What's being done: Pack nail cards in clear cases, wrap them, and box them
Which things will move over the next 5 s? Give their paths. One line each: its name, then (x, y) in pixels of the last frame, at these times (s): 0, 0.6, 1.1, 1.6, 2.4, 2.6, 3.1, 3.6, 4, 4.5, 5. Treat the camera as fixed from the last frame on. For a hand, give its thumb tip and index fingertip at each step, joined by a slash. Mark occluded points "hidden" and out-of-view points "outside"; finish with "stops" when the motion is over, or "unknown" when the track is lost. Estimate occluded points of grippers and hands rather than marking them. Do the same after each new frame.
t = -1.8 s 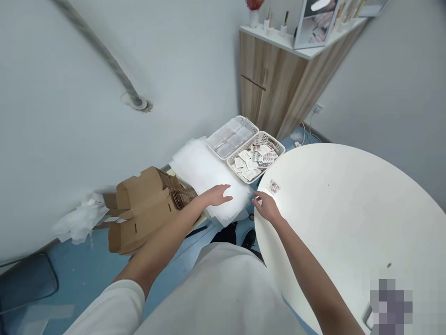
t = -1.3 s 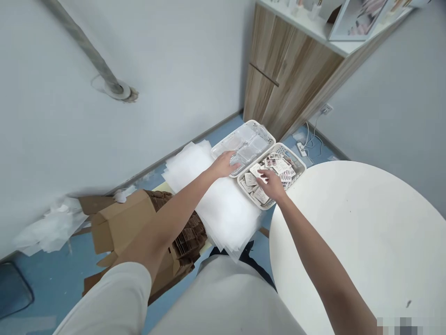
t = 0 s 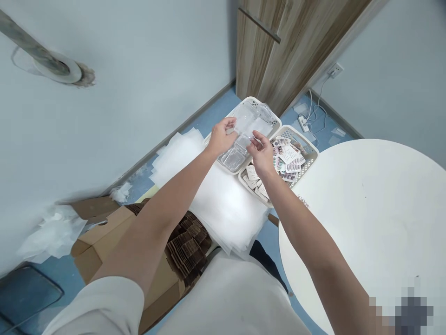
clear plastic hinged case: (242, 140) (289, 212) outside outside (367, 324) (368, 322) (384, 330) (374, 323) (370, 332) (372, 330) (361, 323)
left hand: (234, 134)/(238, 120) (287, 216)/(282, 202) outside/(363, 315) outside outside/(369, 297) outside/(375, 308) outside/(385, 311) outside/(373, 302) outside/(368, 307) (355, 334)/(362, 299) (340, 320)/(347, 302)
right hand: (247, 144)/(253, 131) (314, 222)/(304, 212) outside outside outside/(386, 330) outside/(383, 326) outside/(398, 334) outside/(386, 330) outside outside outside/(378, 331)

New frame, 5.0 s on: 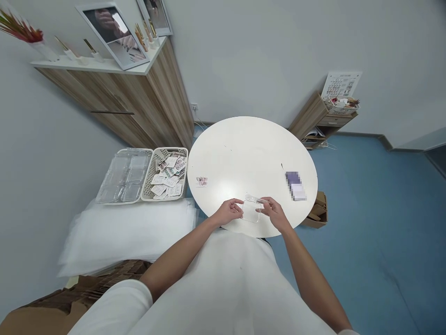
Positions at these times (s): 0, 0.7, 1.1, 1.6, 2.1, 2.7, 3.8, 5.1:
clear plastic hinged case: (252, 207) (252, 205) (253, 202) (254, 203) (253, 200) (254, 196) (254, 190) (254, 190)
left hand: (243, 216)/(244, 204) (245, 215)/(244, 205) (246, 214)/(244, 204) (247, 212)/(245, 205) (248, 213)/(244, 202) (249, 212)/(245, 203) (245, 211)/(243, 202) (198, 190)/(198, 177)
right hand: (263, 204)/(259, 202) (261, 194)/(257, 194) (262, 213)/(264, 204) (261, 214)/(260, 205) (259, 215)/(259, 204) (262, 209)/(259, 203) (261, 207)/(259, 199) (208, 189)/(208, 179)

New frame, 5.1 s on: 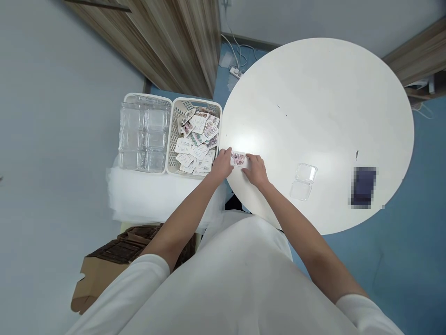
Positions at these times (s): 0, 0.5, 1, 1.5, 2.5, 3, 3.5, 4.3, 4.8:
clear plastic hinged case: (303, 182) (303, 182) (303, 182) (303, 182) (303, 182) (303, 182) (303, 182) (304, 190) (306, 209)
card of pink press-on nails: (238, 159) (239, 158) (239, 160) (253, 172) (301, 190) (299, 189) (300, 188) (301, 195) (302, 215)
left hand: (232, 167)/(233, 150) (232, 166)/(234, 152) (232, 169)/(235, 152) (246, 179)/(249, 161) (294, 199)/(298, 184) (290, 196)/(297, 181) (291, 195)/(296, 180) (296, 199)/(291, 187) (293, 212)/(290, 202)
right hand: (244, 169)/(246, 155) (244, 168)/(246, 153) (245, 168)/(246, 154) (258, 182)/(263, 164) (303, 201)/(307, 185) (302, 198)/(306, 183) (302, 198)/(307, 183) (307, 207)/(309, 189) (311, 230)/(318, 210)

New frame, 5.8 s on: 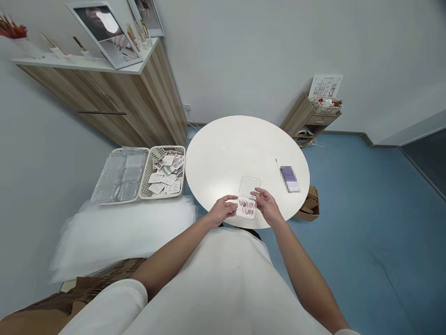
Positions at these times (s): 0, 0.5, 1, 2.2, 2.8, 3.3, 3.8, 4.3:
clear plastic hinged case: (247, 202) (248, 202) (249, 202) (269, 197) (272, 195) (271, 196) (265, 192) (241, 189)
card of pink press-on nails: (247, 207) (248, 205) (249, 204) (271, 197) (273, 196) (272, 196) (266, 193) (241, 189)
left hand: (238, 206)/(238, 200) (239, 202)/(240, 199) (241, 201)/(242, 198) (264, 197)/(260, 195) (272, 202)/(265, 200) (271, 202)/(267, 204) (264, 200)/(256, 190) (237, 196)/(232, 186)
right hand: (257, 196)/(256, 190) (260, 196)/(257, 194) (260, 198)/(258, 196) (281, 198)/(276, 194) (283, 197)/(279, 193) (281, 197)/(277, 193) (275, 194)/(272, 186) (247, 196)/(244, 183)

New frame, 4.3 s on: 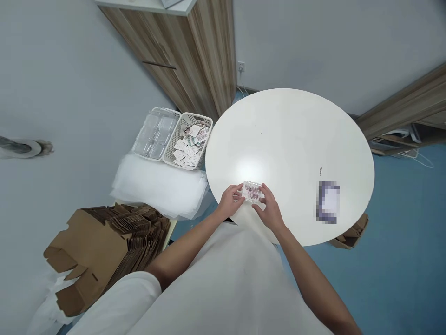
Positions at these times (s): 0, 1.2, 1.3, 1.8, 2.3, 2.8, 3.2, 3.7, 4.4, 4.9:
clear plastic hinged case: (252, 192) (219, 153) stops
card of pink press-on nails: (252, 193) (218, 153) stops
left hand: (244, 198)/(244, 184) (216, 166)/(213, 151) (216, 166)/(213, 151) (217, 165)/(212, 151) (218, 175)/(212, 159) (218, 197)/(218, 187) (194, 219)/(193, 209) (171, 224)/(170, 215) (153, 186)/(156, 188) (163, 180)/(167, 186)
right hand: (255, 204)/(259, 187) (220, 161)/(223, 149) (220, 161)/(223, 149) (218, 161)/(223, 149) (223, 179)/(230, 164) (234, 199)/(234, 189) (221, 211)/(218, 204) (187, 211)/(185, 204) (170, 193)/(168, 183) (176, 192)/(168, 183)

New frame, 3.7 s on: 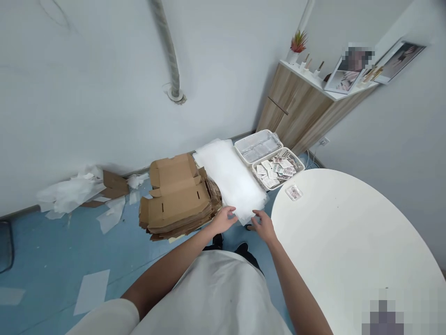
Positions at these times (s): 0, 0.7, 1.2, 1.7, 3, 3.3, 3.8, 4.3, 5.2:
white foam wrapping sheet: (231, 179) (231, 179) (225, 173) (225, 173) (229, 177) (247, 182) (285, 215) (319, 253) (320, 262)
left hand: (238, 218)/(237, 210) (242, 180)/(234, 180) (241, 179)/(235, 184) (232, 184)/(232, 186) (235, 186)/(229, 183) (241, 194)/(234, 188) (269, 210)/(265, 202) (297, 236)/(298, 225) (301, 245)/(306, 232)
right hand: (254, 218)/(252, 212) (243, 193)/(244, 184) (240, 194)/(238, 183) (238, 196)/(232, 186) (246, 184)/(241, 173) (258, 192)/(256, 183) (298, 240)/(301, 230) (331, 287)/(336, 276) (324, 290)/(329, 279)

